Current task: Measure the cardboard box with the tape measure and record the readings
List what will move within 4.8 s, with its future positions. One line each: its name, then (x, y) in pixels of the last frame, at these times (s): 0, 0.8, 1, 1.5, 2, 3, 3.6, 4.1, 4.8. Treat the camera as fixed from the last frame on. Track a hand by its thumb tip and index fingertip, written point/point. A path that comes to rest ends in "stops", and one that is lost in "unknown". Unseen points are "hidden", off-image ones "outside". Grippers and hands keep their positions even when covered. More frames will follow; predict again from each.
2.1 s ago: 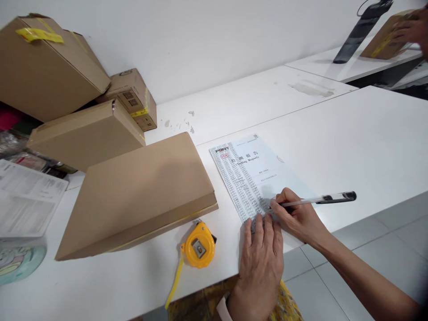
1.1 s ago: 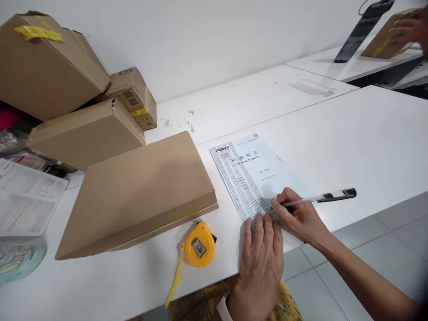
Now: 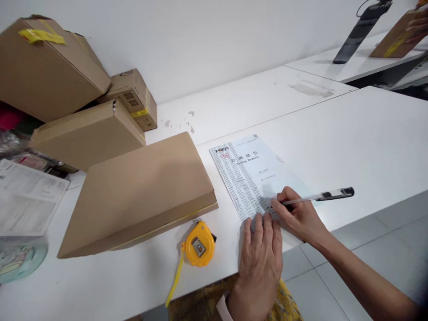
yellow tape measure: (199, 245) (199, 245) (199, 245) (199, 245) (199, 245) (201, 246) (85, 314) outside (11, 224)
black and clear pen: (311, 199) (313, 198) (313, 198) (313, 197) (315, 196) (268, 211) stops
left hand: (273, 242)/(274, 220) (273, 242)/(275, 220) (274, 242)/(274, 220) (273, 243)/(274, 220) (272, 243)/(274, 221) (208, 254)/(187, 229) outside/(92, 256) outside/(107, 263) (8, 199)/(38, 200)
right hand: (271, 200)/(281, 209) (273, 200)/(283, 208) (271, 201)/(282, 208) (271, 200)/(284, 207) (271, 199)/(284, 207) (278, 200)/(269, 188) (228, 204)/(243, 225) (136, 273)/(151, 295) (192, 148)/(200, 163)

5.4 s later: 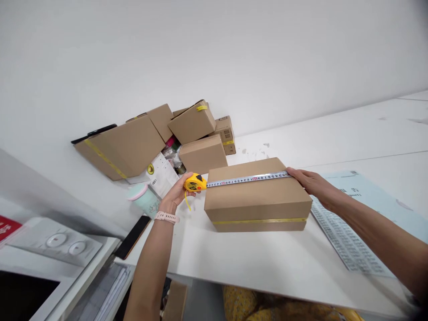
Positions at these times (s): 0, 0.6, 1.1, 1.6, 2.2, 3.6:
yellow tape measure: (195, 184) (204, 196) (281, 249) (285, 262) (206, 244) (286, 266)
plain cardboard box with yellow tape stripe: (257, 196) (257, 196) (257, 196) (257, 196) (257, 196) (260, 177)
left hand: (196, 173)/(199, 176) (204, 191)/(209, 188) (286, 243)/(287, 224) (279, 246)/(285, 226) (203, 241)/(197, 222) (294, 285)/(281, 234)
right hand: (285, 166)/(285, 180) (290, 158)/(297, 170) (246, 159)/(256, 162) (247, 162)/(257, 164) (318, 175)/(304, 177) (281, 148)/(258, 143)

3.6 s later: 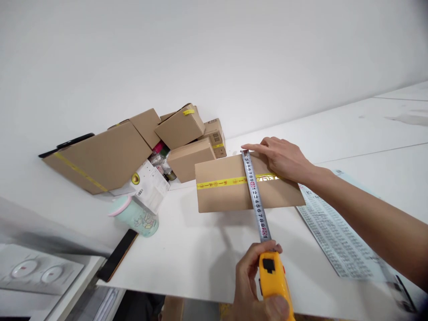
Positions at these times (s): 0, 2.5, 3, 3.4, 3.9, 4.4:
yellow tape measure: (274, 284) hidden (260, 257) (263, 245) stops
black and clear pen: (400, 287) (400, 287) (419, 269) outside outside outside
plain cardboard box with yellow tape stripe: (247, 183) (236, 192) stops
right hand: (266, 153)/(243, 148) (392, 291)/(371, 287) (400, 235)/(372, 228) outside (376, 240)/(386, 256) (377, 247)/(397, 266)

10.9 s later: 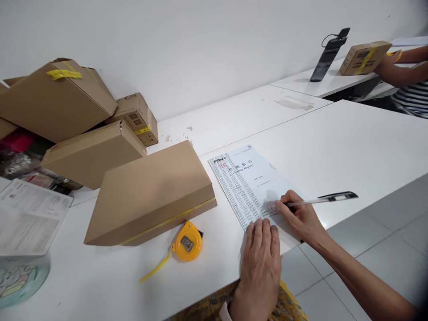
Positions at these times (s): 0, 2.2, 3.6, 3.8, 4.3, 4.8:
yellow tape measure: (188, 243) (88, 198) (186, 214) (199, 219) (196, 229) (116, 268)
black and clear pen: (314, 201) outside stops
plain cardboard box with yellow tape stripe: (152, 195) (152, 195) (152, 195) (152, 195) (152, 195) (159, 204)
left hand: (277, 250)/(274, 226) (65, 192)/(82, 191) (115, 262)/(171, 228) (137, 265)/(186, 227) (140, 281)/(181, 236) (58, 316)/(83, 265)
right hand: (272, 200)/(281, 210) (186, 155)/(191, 169) (154, 149)/(164, 152) (152, 153)/(164, 155) (150, 135)/(163, 142) (204, 171)/(200, 160)

